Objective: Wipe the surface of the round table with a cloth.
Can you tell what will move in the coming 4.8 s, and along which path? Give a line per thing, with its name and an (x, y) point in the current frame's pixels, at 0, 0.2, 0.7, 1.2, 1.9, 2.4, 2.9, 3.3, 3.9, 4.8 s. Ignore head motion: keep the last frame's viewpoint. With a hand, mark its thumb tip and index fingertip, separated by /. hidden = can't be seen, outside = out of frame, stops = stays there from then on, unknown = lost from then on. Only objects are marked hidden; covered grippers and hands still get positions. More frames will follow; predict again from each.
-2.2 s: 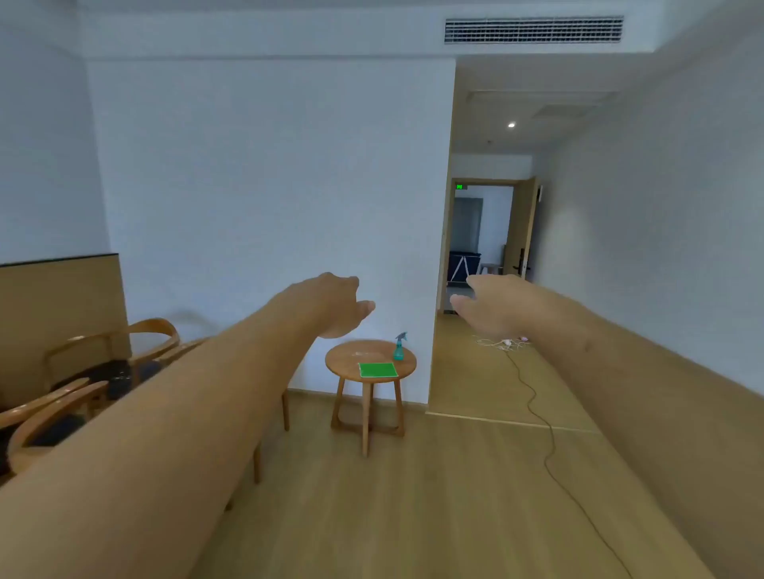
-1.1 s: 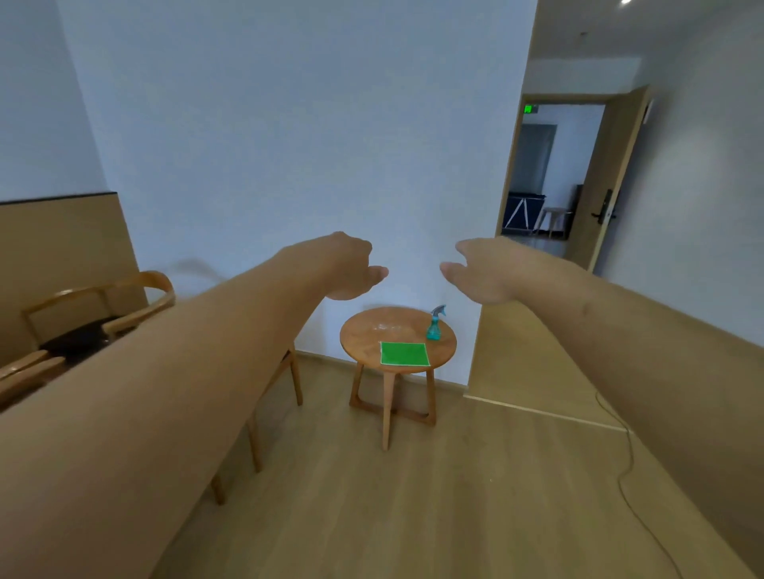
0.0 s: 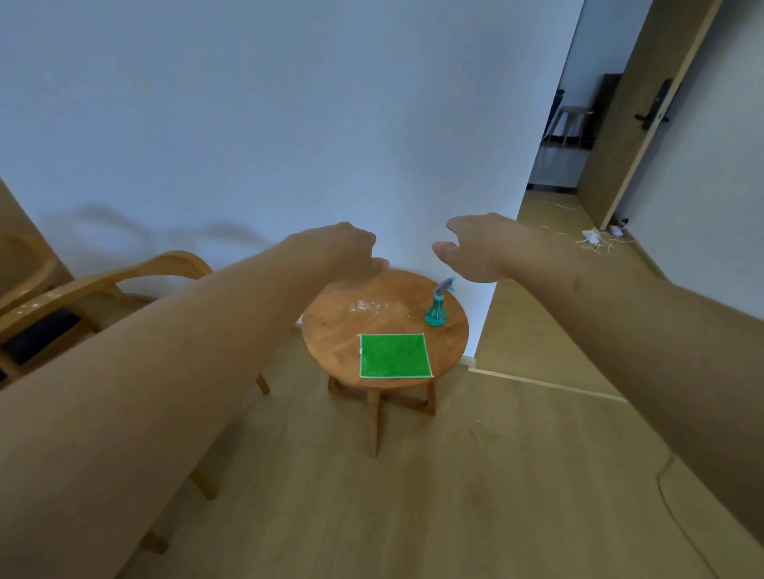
green cleaning cloth: (395, 356) (395, 356) (395, 356) (395, 356) (395, 354) (418, 346) (370, 354) (377, 360) (328, 321) (392, 327)
left hand: (385, 256)/(369, 236) (392, 253)/(376, 240) (373, 283)/(367, 277) (373, 322)/(368, 317) (377, 353)/(373, 347) (346, 338)/(338, 327) (333, 337)/(327, 328) (315, 342)/(304, 332) (304, 334)/(309, 338) (348, 331)/(330, 325)
right hand: (453, 246)/(452, 229) (428, 238)/(441, 231) (402, 271)/(414, 272) (393, 311)/(401, 309) (378, 354)/(380, 347) (404, 345)/(411, 336) (348, 362)/(349, 350) (352, 364)/(359, 360) (308, 328)/(309, 315) (376, 329)/(382, 316)

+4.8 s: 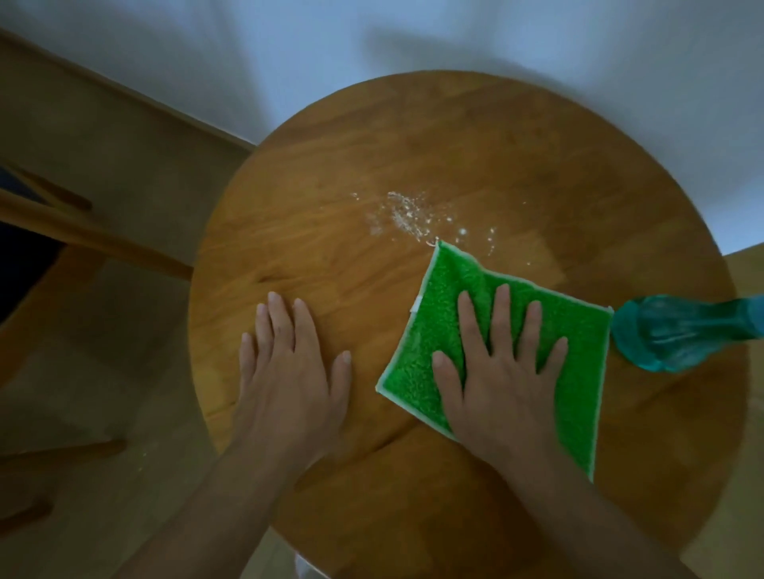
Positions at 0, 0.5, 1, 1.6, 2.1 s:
green cleaning cloth: (501, 358) hidden hidden (536, 509) (608, 479)
teal spray bottle: (698, 328) (698, 328) (672, 296) (638, 257) (618, 262)

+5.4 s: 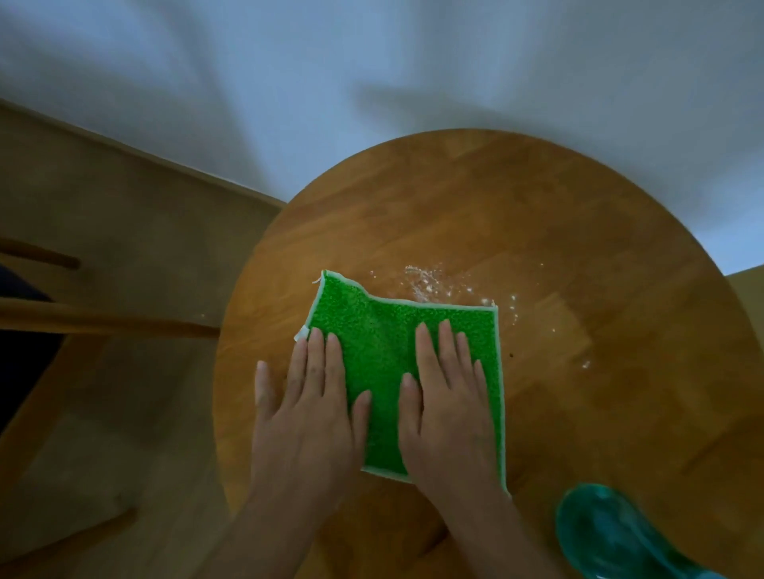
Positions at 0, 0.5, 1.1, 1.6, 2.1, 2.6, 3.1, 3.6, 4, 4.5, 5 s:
green cleaning cloth: (394, 382) (373, 317) (414, 332) (458, 299) (557, 285) (593, 304) (527, 317) (457, 219) (542, 187) (430, 211) (426, 201)
left hand: (363, 385)/(322, 323) (335, 317)/(307, 269) (399, 323)/(392, 275) (408, 309)/(369, 253) (398, 299)/(347, 247) (393, 303)/(348, 257) (390, 300)/(350, 257) (383, 298)/(350, 255) stops

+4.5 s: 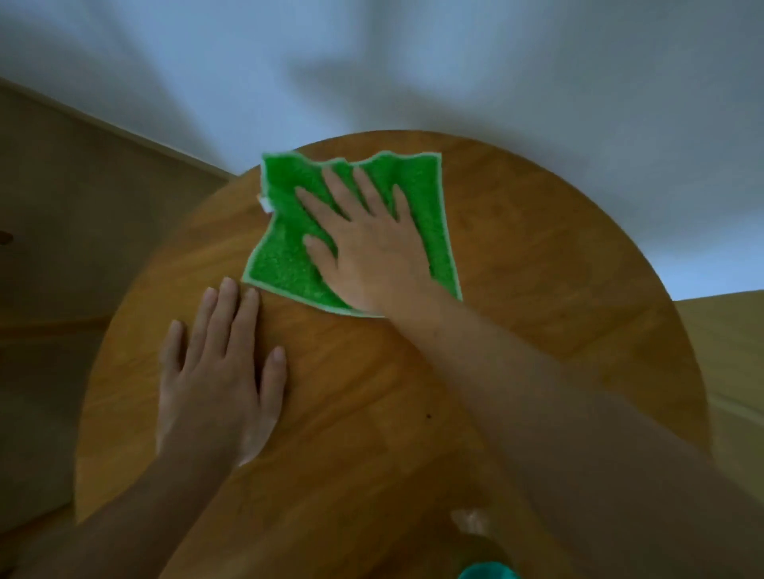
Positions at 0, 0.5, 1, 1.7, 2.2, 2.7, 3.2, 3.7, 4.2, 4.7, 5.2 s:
green cleaning cloth: (356, 233) (352, 219) (526, 238) (370, 315) (268, 302) (290, 234) (183, 515) (308, 281) (259, 488) (262, 531) (245, 531)
left hand: (278, 345)/(248, 293) (280, 345)/(248, 291) (279, 345)/(247, 290) (273, 342)/(247, 285) (127, 366)/(114, 312) (19, 423)/(24, 364) outside/(24, 391) (111, 470)/(101, 391) (172, 483)/(180, 392) (196, 515)/(206, 426) outside/(264, 564)
right hand: (309, 234)/(304, 185) (288, 203)/(304, 151) (483, 216)/(505, 175) (303, 343)/(293, 282) (181, 318)/(189, 247) (219, 221)/(242, 166) outside/(55, 492) (247, 272)/(282, 215) (210, 475)/(240, 403) (195, 530)/(233, 443) (285, 436)/(286, 408)

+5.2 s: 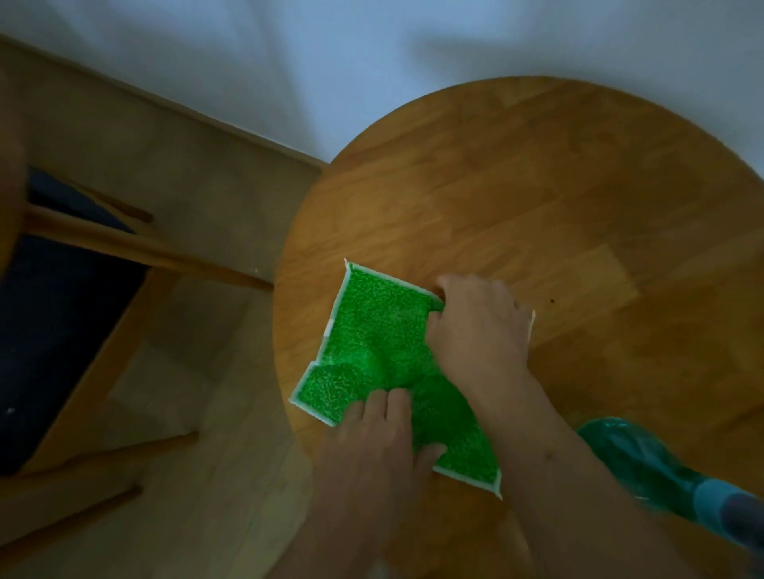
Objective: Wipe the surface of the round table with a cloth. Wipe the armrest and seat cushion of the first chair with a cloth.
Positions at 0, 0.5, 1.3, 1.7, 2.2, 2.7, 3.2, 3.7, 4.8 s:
green cleaning cloth: (406, 372) (408, 380) outside outside outside outside outside outside outside
left hand: (450, 436)/(421, 400) (413, 413)/(384, 384) outside outside outside outside outside outside outside
right hand: (436, 302)/(433, 284) (422, 323)/(433, 331) (12, 409)/outside outside outside outside outside outside outside

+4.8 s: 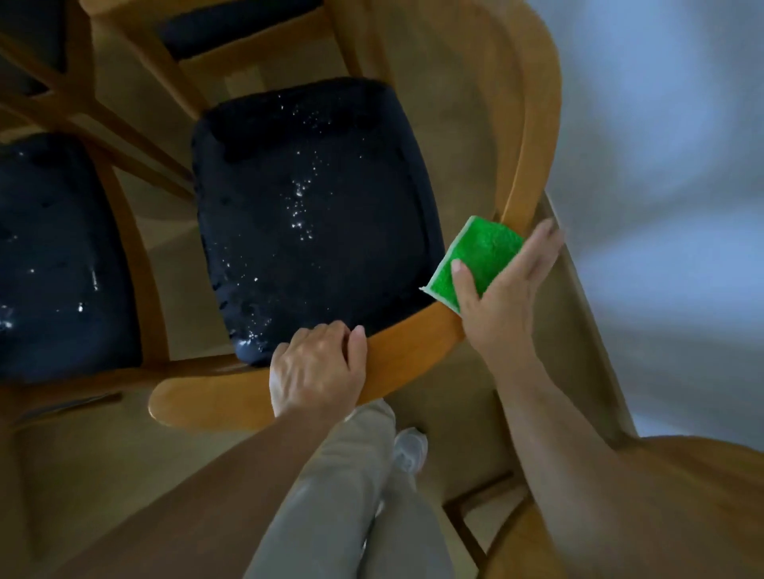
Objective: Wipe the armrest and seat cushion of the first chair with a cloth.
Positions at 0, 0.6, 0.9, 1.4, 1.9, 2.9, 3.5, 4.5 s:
green cleaning cloth: (480, 263) (497, 241) (523, 141) (515, 69) (500, 66) (427, 11) outside outside
left hand: (355, 326)/(350, 354) (448, 251)/(447, 234) (481, 181)/(477, 165) (487, 154)/(482, 144) (457, 160)/(451, 148) (437, 12)/outside (313, 17)/(272, 16) (116, 10)/(58, 14)
right hand: (457, 266)/(540, 230) (469, 249)/(498, 235) (498, 158)/(540, 116) (492, 98)/(524, 52) (482, 87)/(515, 42) (415, 14)/(436, 10) outside outside

